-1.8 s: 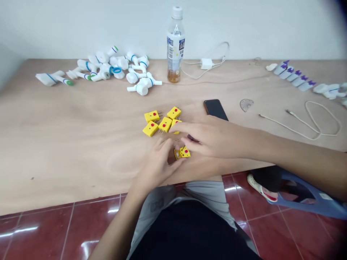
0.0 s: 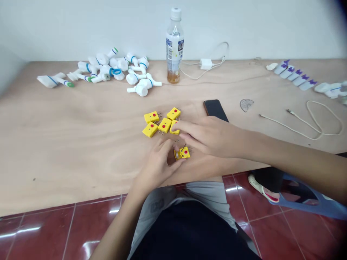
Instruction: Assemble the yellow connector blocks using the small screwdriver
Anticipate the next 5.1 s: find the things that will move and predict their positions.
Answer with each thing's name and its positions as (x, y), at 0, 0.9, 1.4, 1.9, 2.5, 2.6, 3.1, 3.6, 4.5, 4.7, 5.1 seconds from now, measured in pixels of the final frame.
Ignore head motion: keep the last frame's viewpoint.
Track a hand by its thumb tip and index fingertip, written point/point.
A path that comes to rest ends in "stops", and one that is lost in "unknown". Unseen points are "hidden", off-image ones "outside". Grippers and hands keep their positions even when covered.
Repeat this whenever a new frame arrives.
open yellow connector block: (182, 153) (180, 145) (182, 147) (195, 146) (190, 152) (187, 152) (183, 153) stops
small purple-handled screwdriver: (185, 144) (202, 137) (182, 145) (202, 149) (201, 153) (199, 153) (205, 138) (188, 143) (191, 139) (226, 119) (211, 130)
yellow connector cover: hidden (196, 136) (194, 131) (194, 131) (194, 131) (194, 131) (194, 131) (194, 131) (194, 131) (194, 131) (190, 127)
closed yellow connector block with red dot: (150, 129) (150, 129) (150, 129) (150, 129) (150, 129) (150, 129) (150, 129) (150, 129) (150, 129) (150, 129) (155, 123)
left hand: (182, 157)/(178, 152) (181, 150)/(181, 139) (175, 152)/(180, 138) (174, 151)/(178, 140) (182, 158)/(185, 147) (181, 158)/(185, 148) (182, 159)/(183, 152) (179, 156)/(178, 153) (174, 153)/(174, 150) (156, 143)/(158, 140) (156, 129)/(159, 123)
right hand: (184, 138)/(174, 136) (197, 142)/(189, 135) (181, 152)/(175, 142) (199, 154)/(192, 139) (199, 158)/(190, 144) (196, 158)/(186, 146) (212, 125)/(208, 150) (208, 114)/(204, 140) (215, 110)/(209, 135) (213, 117)/(213, 128) (192, 135)/(188, 136)

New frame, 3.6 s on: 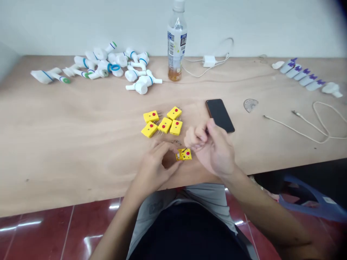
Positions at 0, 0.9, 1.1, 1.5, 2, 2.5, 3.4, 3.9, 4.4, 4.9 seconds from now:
small purple-handled screwdriver: (190, 147) (192, 143) (231, 122) (213, 131) (223, 138) (201, 143) hidden hidden hidden hidden
yellow connector cover: (196, 134) (196, 134) (196, 134) (191, 128) stops
closed yellow connector block with red dot: (149, 129) (149, 129) (149, 129) (155, 123) stops
left hand: (179, 158)/(178, 155) (174, 155)/(174, 152) (156, 144)/(158, 141) (155, 130)/(158, 123) (175, 165)/(186, 149) (182, 161)/(185, 152) (183, 159)/(185, 154) (185, 160)/(187, 153) stops
right hand: (213, 116)/(207, 143) (220, 112)/(212, 138) (218, 119)/(216, 131) (193, 137)/(189, 137) (229, 116)/(221, 136) (186, 138)/(193, 149) (180, 147)/(197, 154) unknown

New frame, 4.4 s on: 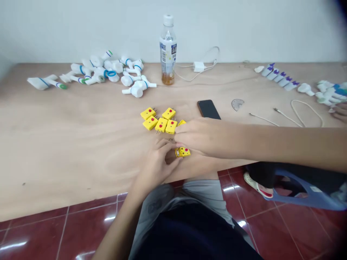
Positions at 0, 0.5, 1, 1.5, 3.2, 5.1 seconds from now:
right hand: (185, 143)/(188, 152) (182, 143)/(177, 148) (180, 143)/(185, 147) (186, 142)/(192, 147) (187, 155)/(192, 158) (185, 142)/(180, 152)

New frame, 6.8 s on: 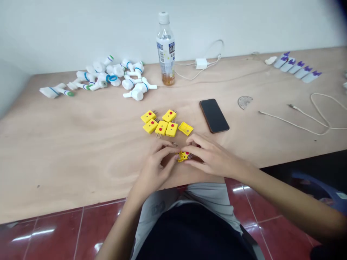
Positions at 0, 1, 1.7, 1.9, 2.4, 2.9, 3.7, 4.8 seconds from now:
small purple-handled screwdriver: (191, 155) (198, 147) (190, 152) (188, 149) (188, 147) (188, 149) (189, 152) (195, 154)
right hand: (186, 162)/(182, 155) (188, 149)/(190, 156) (182, 153)/(186, 160) (181, 152)/(185, 159) (181, 148)/(176, 151) (182, 150)/(174, 151) (187, 162)/(183, 151) (192, 157)/(188, 153)

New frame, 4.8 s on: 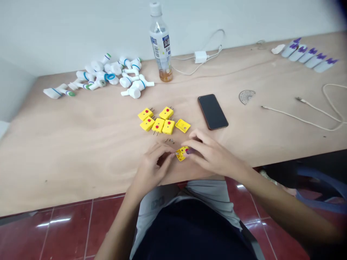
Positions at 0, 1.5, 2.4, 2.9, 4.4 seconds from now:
small purple-handled screwdriver: (190, 151) (195, 153) (185, 131) (179, 128) (204, 133)
left hand: (173, 153)/(177, 153) (165, 144)/(169, 142) (159, 139)/(167, 133) (158, 144)/(162, 144) (179, 150)/(182, 148)
right hand: (188, 154)/(184, 150) (192, 155)/(182, 149) (189, 134)/(179, 139) (173, 128)/(168, 127) (194, 132)/(193, 138)

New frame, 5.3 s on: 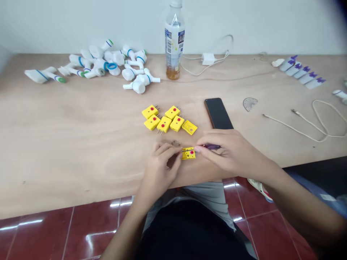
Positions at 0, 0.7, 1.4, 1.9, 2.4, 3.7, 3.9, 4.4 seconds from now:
small purple-handled screwdriver: (207, 147) (198, 149) (209, 142) (200, 150) (207, 149) (198, 155) (199, 156) (209, 152)
small white connector insert: hidden hidden hidden hidden (156, 142) (165, 151) stops
left hand: (181, 154)/(186, 151) (181, 153)/(186, 152) (174, 149)/(179, 147) (167, 149)/(176, 146) (152, 145)/(154, 145) (148, 154)/(150, 156) (154, 156)/(151, 161) (159, 152)/(160, 154)
right hand: (196, 149)/(197, 153) (192, 150)/(184, 154) (203, 144)/(198, 145) (197, 148)/(188, 142) (203, 148)/(197, 139) (190, 157)/(187, 147) (189, 158)/(186, 147) (203, 149)/(196, 146)

